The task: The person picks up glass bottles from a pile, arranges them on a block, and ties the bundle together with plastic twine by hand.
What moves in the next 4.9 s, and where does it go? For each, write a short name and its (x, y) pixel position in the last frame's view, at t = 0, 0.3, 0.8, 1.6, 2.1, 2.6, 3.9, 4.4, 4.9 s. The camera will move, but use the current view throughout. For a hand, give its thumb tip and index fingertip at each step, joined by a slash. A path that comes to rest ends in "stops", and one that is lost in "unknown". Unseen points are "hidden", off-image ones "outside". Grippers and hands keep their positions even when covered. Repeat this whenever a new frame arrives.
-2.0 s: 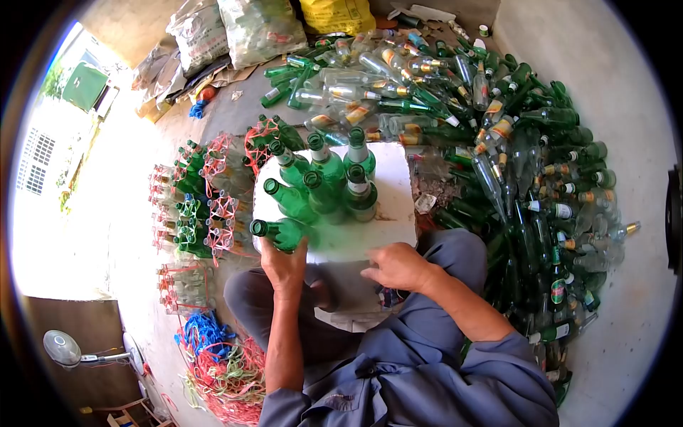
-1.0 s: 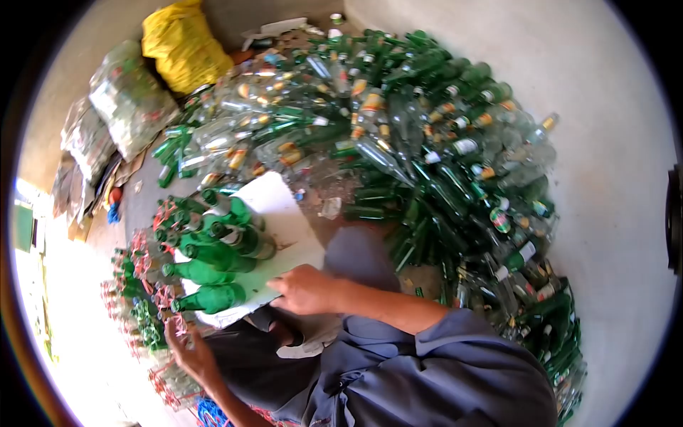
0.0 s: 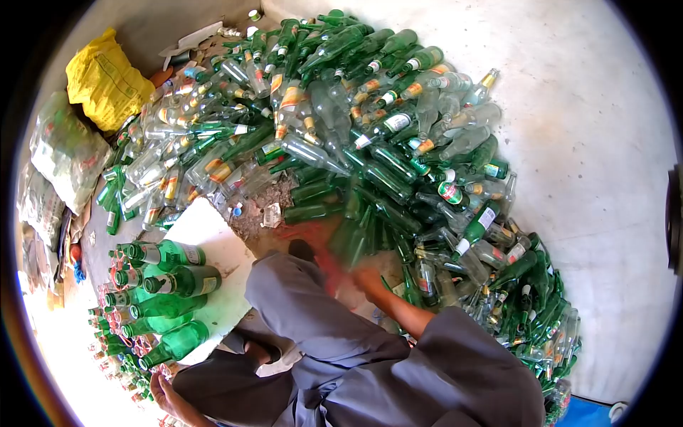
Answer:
green glass bottle with white labels: (478, 227) (478, 227) (478, 227) (478, 227) (480, 226) (484, 243) (200, 360) (178, 356) (171, 349)
left hand: (156, 375)/(155, 372) (155, 373)/(155, 369) (156, 368)/(154, 362) (158, 362)/(157, 358) (161, 367)/(164, 364) (168, 367)/(169, 365) (168, 388)/(168, 386) stops
right hand: (352, 276)/(352, 281) (366, 276)/(367, 279) (369, 288)/(371, 286) (450, 261)/(445, 262) (458, 241)/(455, 248) (471, 248)/(464, 258) (220, 353)/(225, 346) (173, 349)/(180, 336) (163, 352)/(168, 338)

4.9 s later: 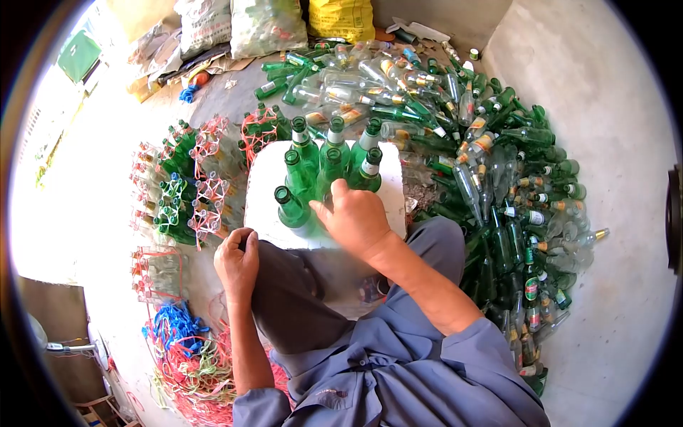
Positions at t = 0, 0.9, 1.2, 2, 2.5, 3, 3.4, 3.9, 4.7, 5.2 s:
plain dark green glass bottle: hidden hidden (494, 275) (494, 275) (494, 275) (495, 275) (497, 273) (509, 273) (502, 198) (416, 201)
left hand: (252, 235)/(250, 234) (299, 237)/(276, 212) (300, 238)/(278, 215) (251, 236)/(227, 217) (244, 239)/(231, 226) (246, 237)/(237, 226) (250, 235)/(245, 228) (252, 236)/(247, 230) (256, 241)/(252, 234) (254, 243)/(250, 237)
right hand: (315, 205)/(339, 200) (334, 242)/(340, 220) (331, 241)/(342, 213) (481, 230)/(474, 226) (470, 274)/(475, 270) (482, 252)/(485, 249) (484, 256)/(487, 250) (496, 256)/(498, 252) (508, 189)/(523, 185) (415, 199)/(429, 186)

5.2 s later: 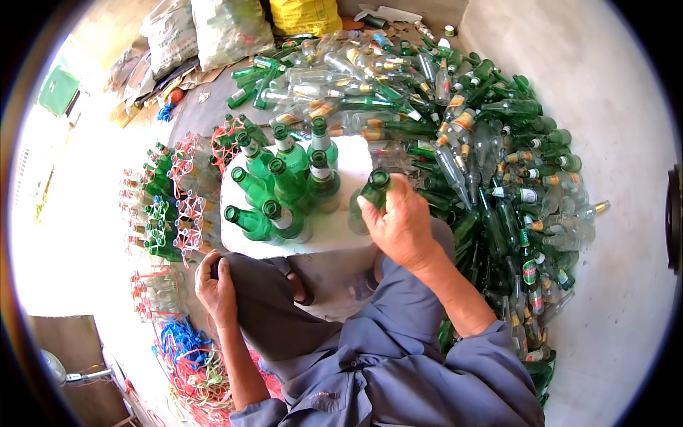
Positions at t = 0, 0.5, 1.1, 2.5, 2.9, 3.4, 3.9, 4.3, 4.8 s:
plain dark green glass bottle: (367, 203) (327, 213) stops
strand of red plastic twine: hidden hidden hidden hidden hidden hidden hidden (406, 219) (424, 217)
left hand: (221, 261)/(217, 255) (218, 267)/(214, 260) (217, 266)/(211, 258) (269, 246)/(258, 234) (264, 253)/(246, 236) (214, 269)/(187, 253) (220, 265)/(203, 251) stops
right hand: (365, 201)/(377, 185) (322, 218)/(330, 203) (332, 233)/(351, 200) (324, 250)/(334, 233) (386, 285)/(369, 276) (423, 282)/(420, 282) (410, 228)/(412, 230) (406, 225)/(408, 225) (431, 226)/(428, 223)

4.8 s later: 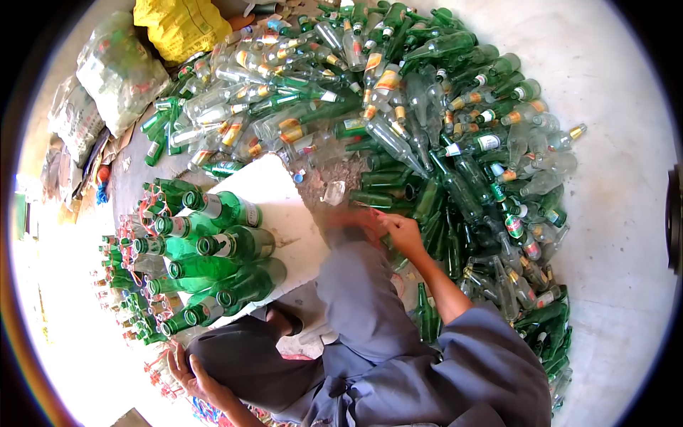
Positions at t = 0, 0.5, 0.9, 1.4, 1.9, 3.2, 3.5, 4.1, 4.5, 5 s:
strand of red plastic twine: (374, 215) (390, 185) (350, 320) (271, 293) (187, 315) (240, 167) (267, 201) (281, 238) (287, 265) (277, 292)
left hand: (189, 360)/(171, 350) (214, 388)/(189, 372) (310, 329)/(271, 287) (205, 353)/(246, 344) (129, 391)/(135, 378) (154, 265)/(159, 267) (181, 286)/(186, 284) (207, 300)/(211, 303) (223, 304)/(226, 303) (230, 316)/(232, 314)
right hand: (385, 222)/(381, 218) (430, 202)/(413, 196) (409, 322)/(375, 320) (349, 299)/(327, 222) (314, 281)/(310, 284) (281, 141)/(283, 148) (310, 189)/(308, 194) (303, 258)/(302, 261) (291, 285)/(298, 285) (264, 322)/(271, 327)

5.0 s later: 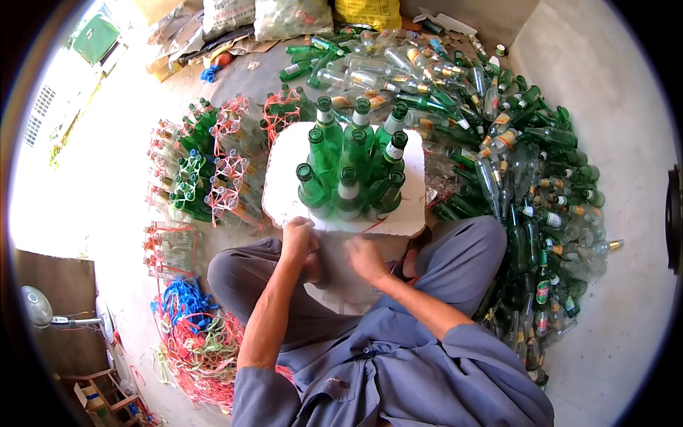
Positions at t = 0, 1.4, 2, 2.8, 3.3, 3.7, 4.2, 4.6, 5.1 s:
strand of red plastic twine: (374, 225) (364, 228) (355, 225) (342, 224) (318, 222) (320, 224) (319, 224) (315, 223) (313, 218)
left hand: (311, 223)/(313, 223) (318, 234)/(318, 235) (315, 233)/(312, 235) (314, 216)/(312, 221) (313, 221)/(313, 224) (313, 225)/(314, 228) (312, 223)/(309, 225) (313, 222)/(309, 224) (304, 208)/(300, 210)
right hand: (347, 242)/(345, 251) (305, 266)/(307, 269) (322, 252)/(317, 249) (318, 244)/(314, 250) (328, 221)/(324, 217) (330, 226)/(324, 222) (332, 234)/(329, 222) (315, 227)/(310, 226) (315, 222)/(314, 230)

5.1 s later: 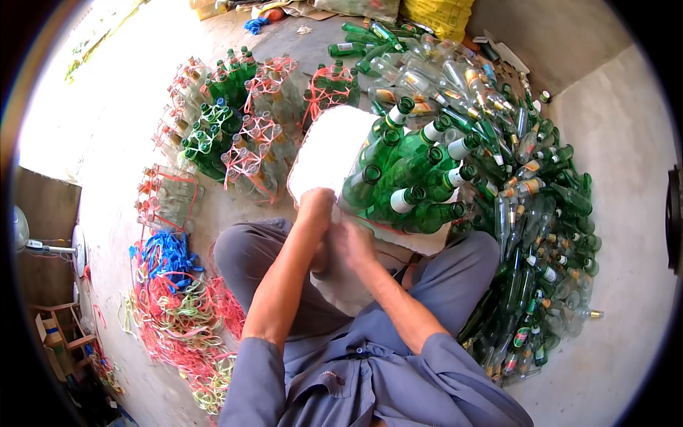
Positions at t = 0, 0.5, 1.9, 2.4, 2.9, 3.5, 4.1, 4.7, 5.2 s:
left hand: (332, 198)/(328, 199) (335, 191)/(328, 190) (334, 196)/(335, 199) (334, 210)/(333, 208) (338, 211)/(336, 213) (336, 214)/(337, 216) (333, 214)/(333, 213) (331, 211)/(331, 208) (329, 211)/(329, 206)
right hand: (343, 218)/(340, 225) (352, 220)/(356, 230) (354, 222)/(356, 230) (342, 233)/(339, 242) (324, 243)/(321, 248) (338, 226)/(333, 223) (342, 212)/(337, 216) stops

